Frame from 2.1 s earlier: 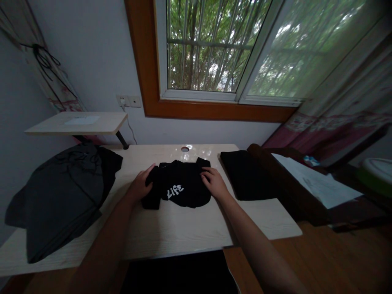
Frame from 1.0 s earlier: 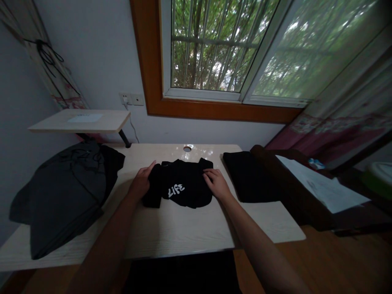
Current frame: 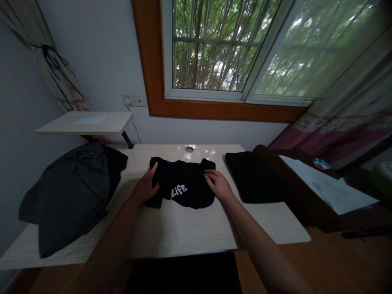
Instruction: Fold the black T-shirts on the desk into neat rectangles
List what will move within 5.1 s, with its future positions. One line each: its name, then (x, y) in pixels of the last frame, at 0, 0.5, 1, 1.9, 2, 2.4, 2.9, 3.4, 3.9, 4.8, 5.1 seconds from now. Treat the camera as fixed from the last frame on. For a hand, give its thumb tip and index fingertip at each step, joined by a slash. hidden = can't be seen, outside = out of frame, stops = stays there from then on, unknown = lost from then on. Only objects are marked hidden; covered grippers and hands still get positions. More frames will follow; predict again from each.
black T-shirt with white LIFE print: (183, 184) (185, 184) (185, 185) (184, 184) (184, 184) (183, 184) (181, 186) (177, 190) (177, 197) (184, 192) (188, 195)
left hand: (158, 182)/(155, 163) (164, 187)/(166, 170) (164, 185)/(165, 168) (158, 178)/(157, 163) (158, 178)/(158, 164) (157, 178)/(158, 164) (155, 178)/(156, 165) (151, 179)/(152, 164) (151, 185)/(146, 169) (151, 183)/(139, 167) (161, 193)/(155, 171)
right hand: (206, 177)/(202, 176) (205, 179)/(202, 177) (203, 182)/(202, 179) (205, 181)/(202, 181) (205, 181)/(202, 180) (204, 182)/(201, 178) (199, 187)/(197, 178) (196, 190)/(194, 187) (202, 188)/(199, 182) (226, 161)/(225, 164) (225, 162)/(224, 163)

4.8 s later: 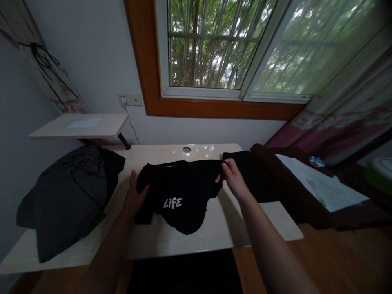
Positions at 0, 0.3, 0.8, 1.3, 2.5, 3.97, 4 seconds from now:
black T-shirt with white LIFE print: (181, 194) (185, 197) (183, 203) (179, 211) (169, 174) (180, 176) (181, 177)
left hand: (149, 185)/(136, 170) (159, 194)/(153, 173) (160, 199)/(164, 194) unknown
right hand: (222, 163)/(221, 165) (221, 163)/(221, 164) (200, 204)/(200, 196) (215, 182)/(212, 178) (184, 200)/(177, 184) (217, 181)/(217, 174) (219, 182)/(218, 174)

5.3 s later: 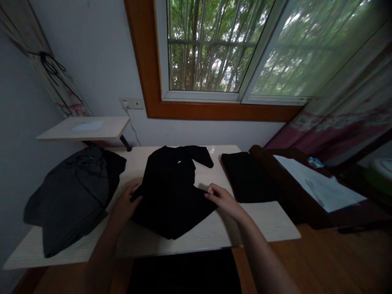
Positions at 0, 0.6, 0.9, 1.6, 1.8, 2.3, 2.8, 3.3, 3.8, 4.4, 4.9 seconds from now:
black T-shirt with white LIFE print: (171, 192) (176, 199) (171, 199) (176, 207) (174, 208) (175, 209) (173, 219) stops
left hand: (141, 196)/(139, 184) (150, 219)/(156, 207) (146, 195)/(147, 187) (132, 201)/(137, 189) (128, 195)/(136, 183) (155, 192)/(155, 191) (144, 204)/(140, 210) (165, 185)/(163, 176) (143, 186)/(141, 183) (147, 173)/(146, 173) (160, 173)/(160, 174)
right hand: (206, 196)/(211, 197) (206, 192)/(206, 191) (191, 197)/(191, 195) (225, 214)/(228, 217) (212, 195)/(211, 196) (196, 190)/(194, 191) (203, 191)/(199, 193) (191, 186)/(187, 180) (204, 184)/(202, 184) (200, 170)/(200, 169) (192, 173)/(192, 172)

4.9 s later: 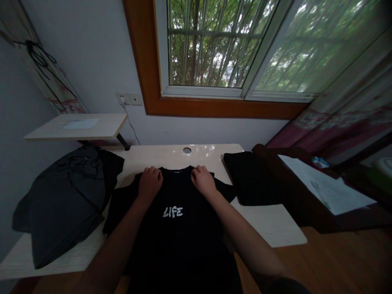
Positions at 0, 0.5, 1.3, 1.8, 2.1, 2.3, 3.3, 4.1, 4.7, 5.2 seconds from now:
black T-shirt with white LIFE print: (173, 225) (173, 224) (172, 225) (166, 217) (165, 216) (165, 216) (164, 216) (165, 216) (165, 215) (181, 211)
left hand: (159, 174)/(159, 175) (157, 179)/(154, 170) (164, 179)/(165, 172) (154, 172)/(155, 165) (151, 172)/(152, 164) (152, 171)/(152, 164) (152, 172)/(153, 164) (152, 172)/(153, 165) (153, 176)/(153, 172) (164, 183)/(166, 174)
right hand: (194, 174)/(193, 173) (191, 177)/(192, 168) (182, 178)/(179, 172) (204, 168)/(201, 164) (209, 179)/(213, 178) (211, 178)/(214, 176) (217, 173)/(222, 166) (219, 180)/(215, 176) (212, 173)/(212, 168) (228, 163)/(229, 162)

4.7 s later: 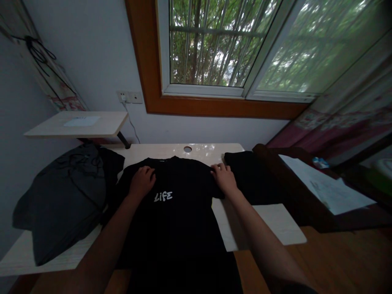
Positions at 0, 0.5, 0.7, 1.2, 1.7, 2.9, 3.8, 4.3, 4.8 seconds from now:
black T-shirt with white LIFE print: (166, 213) (181, 210) (185, 210) (183, 209) (182, 209) (175, 210) (174, 204) stops
left hand: (154, 174)/(154, 171) (165, 181)/(167, 173) (167, 184)/(169, 175) (146, 176)/(147, 168) (130, 174)/(132, 174) (156, 170)/(154, 163) (152, 164)/(149, 157) stops
right hand: (213, 172)/(213, 167) (229, 162)/(230, 161) (224, 163)/(223, 160) (194, 179)/(193, 170) (199, 180)/(197, 171) (200, 171)/(203, 163) (198, 162)/(200, 156) (202, 162)/(202, 156) (202, 159)/(201, 153)

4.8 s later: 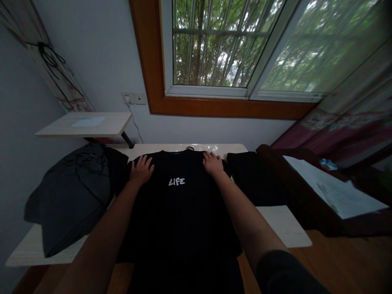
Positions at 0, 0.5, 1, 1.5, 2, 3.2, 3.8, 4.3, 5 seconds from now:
black T-shirt with white LIFE print: (176, 202) (176, 201) (177, 201) (177, 200) (178, 193) stops
left hand: (153, 165)/(151, 158) (152, 163)/(151, 156) (155, 186)/(156, 177) (144, 192)/(144, 183) (149, 175)/(147, 168) (141, 190)/(143, 182) (126, 206)/(134, 195) (149, 201)/(154, 196) (151, 189)/(151, 180)
right hand: (204, 160)/(203, 154) (202, 164)/(199, 158) (212, 186)/(210, 177) (217, 186)/(214, 178) (213, 171)/(211, 164) (217, 187)/(218, 177) (221, 204)/(219, 196) (212, 205)/(207, 200) (207, 192)/(205, 183)

